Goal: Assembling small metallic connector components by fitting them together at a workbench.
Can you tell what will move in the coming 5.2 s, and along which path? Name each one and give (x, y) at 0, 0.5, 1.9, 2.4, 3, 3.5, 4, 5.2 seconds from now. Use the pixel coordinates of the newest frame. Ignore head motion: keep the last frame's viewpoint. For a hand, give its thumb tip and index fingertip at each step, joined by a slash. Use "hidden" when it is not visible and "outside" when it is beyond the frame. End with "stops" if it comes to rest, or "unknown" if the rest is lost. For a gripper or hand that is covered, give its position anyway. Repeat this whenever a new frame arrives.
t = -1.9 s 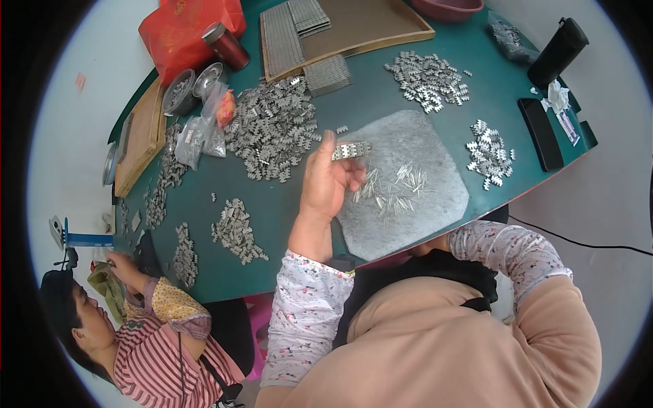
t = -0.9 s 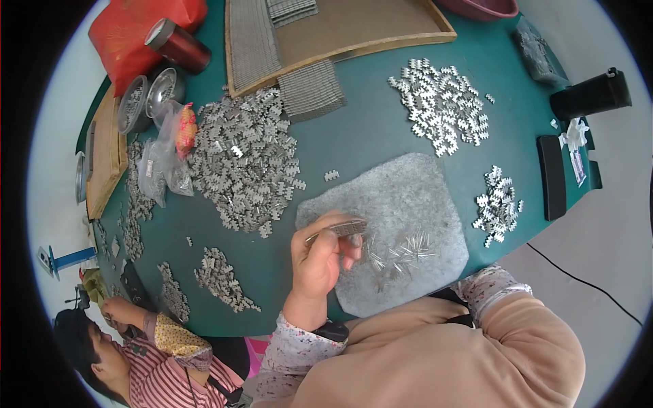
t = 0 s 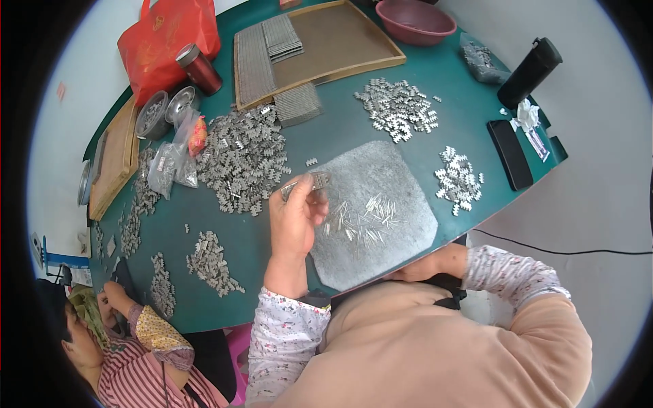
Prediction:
long metal link watch band: (308, 184) (329, 173) (319, 169) (315, 169) (320, 173) (318, 173) (297, 167) (297, 180)
left hand: (305, 175)/(320, 179) (315, 152)/(334, 173) (298, 154)/(327, 163) (327, 168)/(329, 169) (337, 173)/(339, 175) (336, 172)/(338, 174) (318, 163)/(321, 160) (313, 175)/(317, 173)
right hand: (394, 272)/(387, 262) (428, 195)/(424, 189) (404, 144)/(404, 138) (417, 127)/(414, 120) (353, 185)/(344, 164) (354, 186)/(351, 169) (378, 116)/(381, 110) (351, 178)/(347, 168)

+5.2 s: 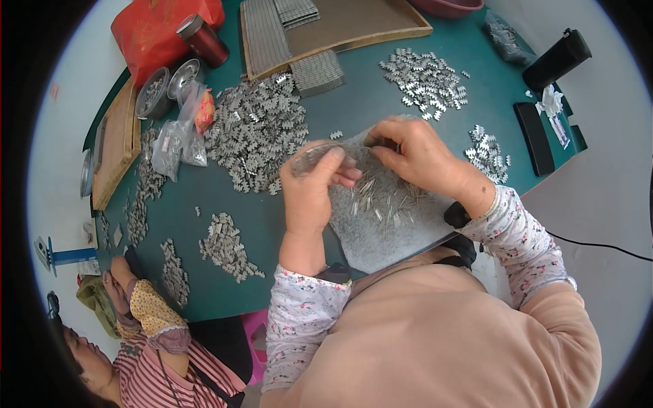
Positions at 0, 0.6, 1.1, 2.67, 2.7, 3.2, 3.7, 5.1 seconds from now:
long metal link watch band: (320, 155) (321, 158) (334, 162) (327, 145) (325, 145) (307, 147) (313, 147) (333, 152)
left hand: (338, 149)/(341, 147) (340, 154)/(342, 152) (355, 162)/(361, 156) (343, 141)/(344, 141) (343, 141)/(344, 141) (326, 140)/(328, 139) (330, 142)/(332, 140) (358, 150)/(359, 148)
right hand: (378, 153)/(374, 142) (378, 168)/(376, 162) (371, 147)/(371, 149) (402, 172)/(400, 152) (401, 168)/(400, 148) (378, 174)/(381, 159) (386, 234)/(373, 195) (473, 124)/(468, 118)

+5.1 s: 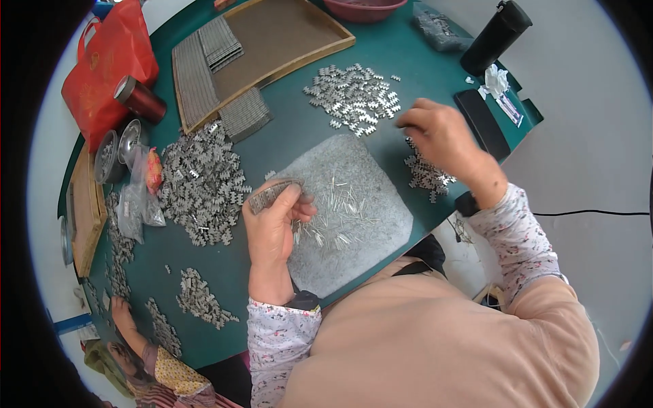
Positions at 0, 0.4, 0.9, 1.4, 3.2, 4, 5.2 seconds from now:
long metal link watch band: (271, 193) (280, 186) (284, 187) (284, 189) (279, 190) (274, 200) (265, 201)
left hand: (294, 186)/(296, 183) (295, 184)/(302, 177) (302, 186)/(305, 176) (306, 185)/(306, 178) (300, 187)/(299, 180) (296, 196)/(298, 190) (282, 199)/(282, 189)
right hand: (410, 131)/(403, 125) (418, 142)/(419, 138) (372, 167)/(378, 163) (330, 178)/(328, 167) (318, 184)/(310, 171) (307, 188)/(301, 176) (290, 183)/(291, 177)

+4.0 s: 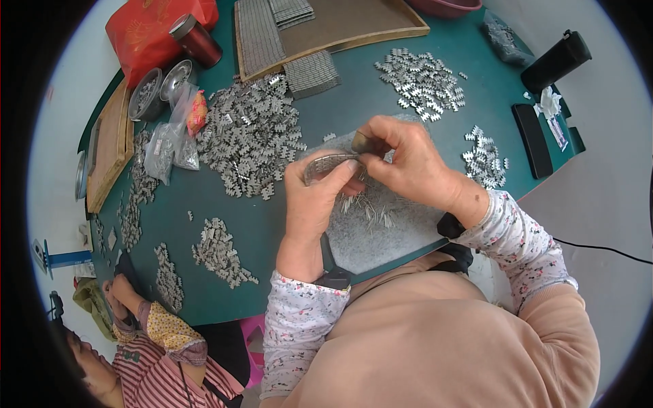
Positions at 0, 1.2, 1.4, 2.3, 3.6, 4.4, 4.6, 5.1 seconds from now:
long metal link watch band: (329, 163) (318, 163) (321, 164) (314, 164) (313, 90) stops
short metal link band segment: hidden hidden hidden hidden hidden (192, 238) (194, 240) (216, 199)
left hand: (354, 163)/(356, 158) (339, 164)/(340, 154) (342, 165)/(343, 155) (338, 160)/(342, 152) (240, 125)/(232, 124) (172, 243)/(193, 231) (175, 244)/(195, 234) (221, 201)/(223, 188)
right hand: (368, 157)/(364, 144) (352, 148)/(353, 144) (351, 149)/(353, 147) (353, 170)/(354, 159) (322, 95)/(320, 87) (262, 276)/(253, 266) (272, 269)/(256, 264) (284, 221)/(276, 210)

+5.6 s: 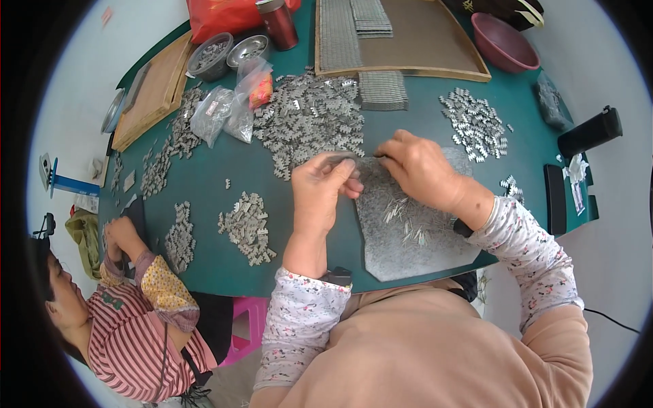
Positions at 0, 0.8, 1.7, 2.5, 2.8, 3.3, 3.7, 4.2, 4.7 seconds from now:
short metal link band segment: (342, 160) (352, 169) (349, 166) (359, 169) (359, 172) (334, 160) (351, 161) stops
left hand: (352, 162)/(353, 155) (363, 174)/(363, 164) (358, 173)/(360, 166) (364, 171)/(366, 169) (365, 173)/(367, 172) (339, 161)/(341, 161) (348, 162)/(351, 160) (344, 164)/(346, 160) (349, 165)/(353, 159)
right hand: (385, 160)/(380, 150) (400, 147)/(396, 142) (402, 167)/(395, 162) (378, 171)/(375, 163) (377, 171)/(374, 163) (373, 151)/(368, 143) (369, 165)/(365, 152) stops

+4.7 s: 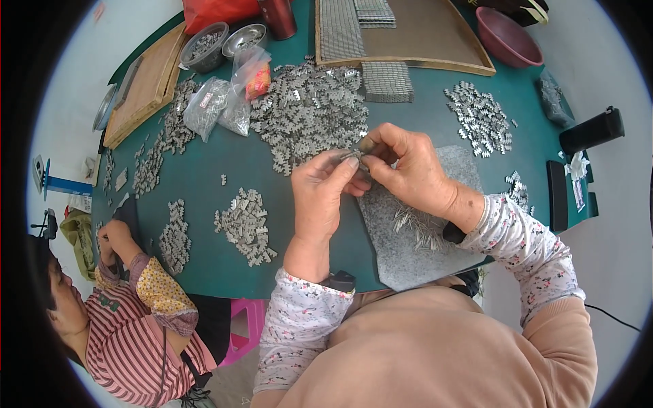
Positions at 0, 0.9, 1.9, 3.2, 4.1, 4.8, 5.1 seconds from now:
short metal link band segment: (351, 156) (324, 147) (388, 166) (396, 180) (397, 183) (390, 176) (393, 177)
left hand: (354, 159)/(357, 153) (323, 149)/(328, 143) (392, 168)/(396, 169) (399, 181)/(405, 181) (402, 185)/(406, 182) (397, 181)/(403, 177) (396, 176)/(404, 179)
right hand: (371, 159)/(369, 148) (368, 157)/(360, 148) (407, 175)/(408, 162) (420, 179)/(416, 170) (420, 179)/(416, 169) (412, 183)/(414, 170) (411, 192)/(411, 173)

